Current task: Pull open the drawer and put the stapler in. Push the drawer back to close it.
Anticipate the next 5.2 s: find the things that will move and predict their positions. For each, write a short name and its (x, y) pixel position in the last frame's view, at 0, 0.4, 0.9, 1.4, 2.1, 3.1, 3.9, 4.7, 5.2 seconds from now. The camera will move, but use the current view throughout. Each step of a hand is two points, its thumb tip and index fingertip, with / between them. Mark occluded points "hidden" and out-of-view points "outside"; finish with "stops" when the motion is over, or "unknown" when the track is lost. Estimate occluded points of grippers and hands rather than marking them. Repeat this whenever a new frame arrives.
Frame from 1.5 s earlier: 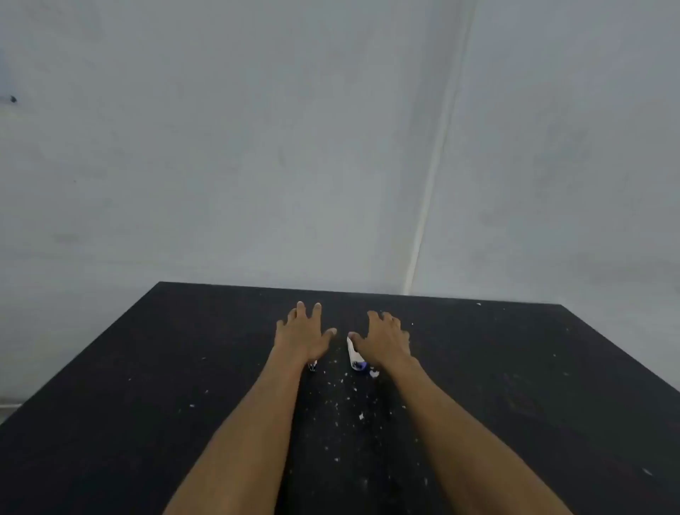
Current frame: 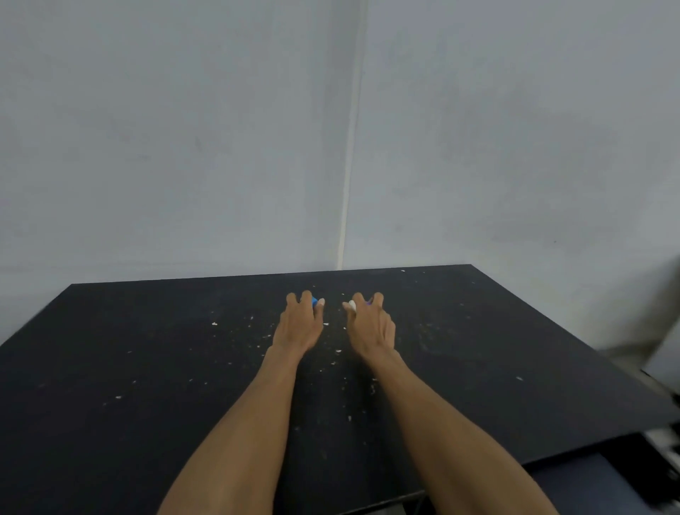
white and purple-blue stapler: (358, 305) (458, 332) (657, 438) (592, 467) hidden hidden (590, 488) stops
light blue and silver stapler: (312, 303) (407, 324) (476, 359) (489, 372) (486, 365) (605, 460) hidden (530, 510) (530, 510)
black desk drawer: (600, 480) (600, 480) (600, 480) (600, 480) (600, 480) (600, 480) (600, 480) outside outside
left hand: (320, 298)/(313, 300) (416, 321)/(405, 326) (493, 363)/(474, 359) (503, 377)/(483, 371) (502, 370)/(482, 368) (624, 463)/(598, 448) (538, 498)/(528, 480) (585, 432)/(564, 435) (478, 404)/(450, 373)
right hand: (348, 301)/(357, 305) (448, 326)/(456, 331) (642, 438)/(643, 442) (573, 461)/(580, 452) (562, 466)/(569, 458) (648, 480)/(666, 472) (650, 487)/outside outside outside

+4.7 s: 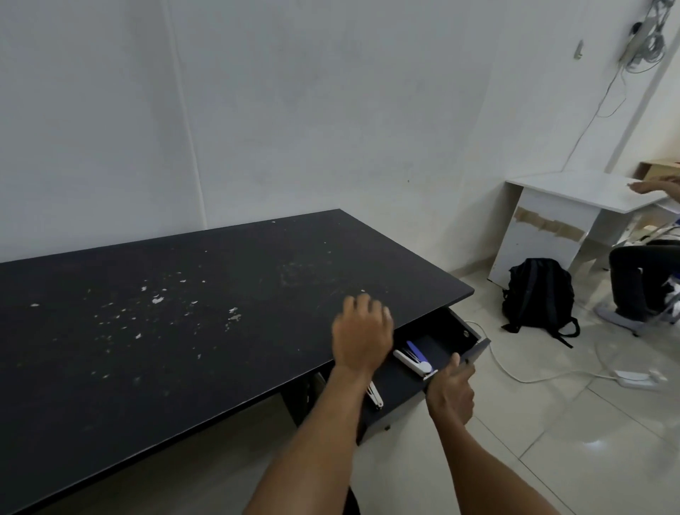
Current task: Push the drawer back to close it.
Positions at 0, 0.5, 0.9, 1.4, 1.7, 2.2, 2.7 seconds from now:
black desk drawer: (409, 377) (406, 377) (406, 372) (399, 354) (387, 353) hidden hidden
left hand: (387, 312)/(378, 320) (317, 315)/(299, 297) stops
right hand: (459, 359)/(467, 367) (463, 367)/(441, 383) (432, 376)/(429, 374) (411, 358)/(412, 351) (394, 346)/(398, 339) (379, 338)/(383, 332) (385, 336)/(385, 330)

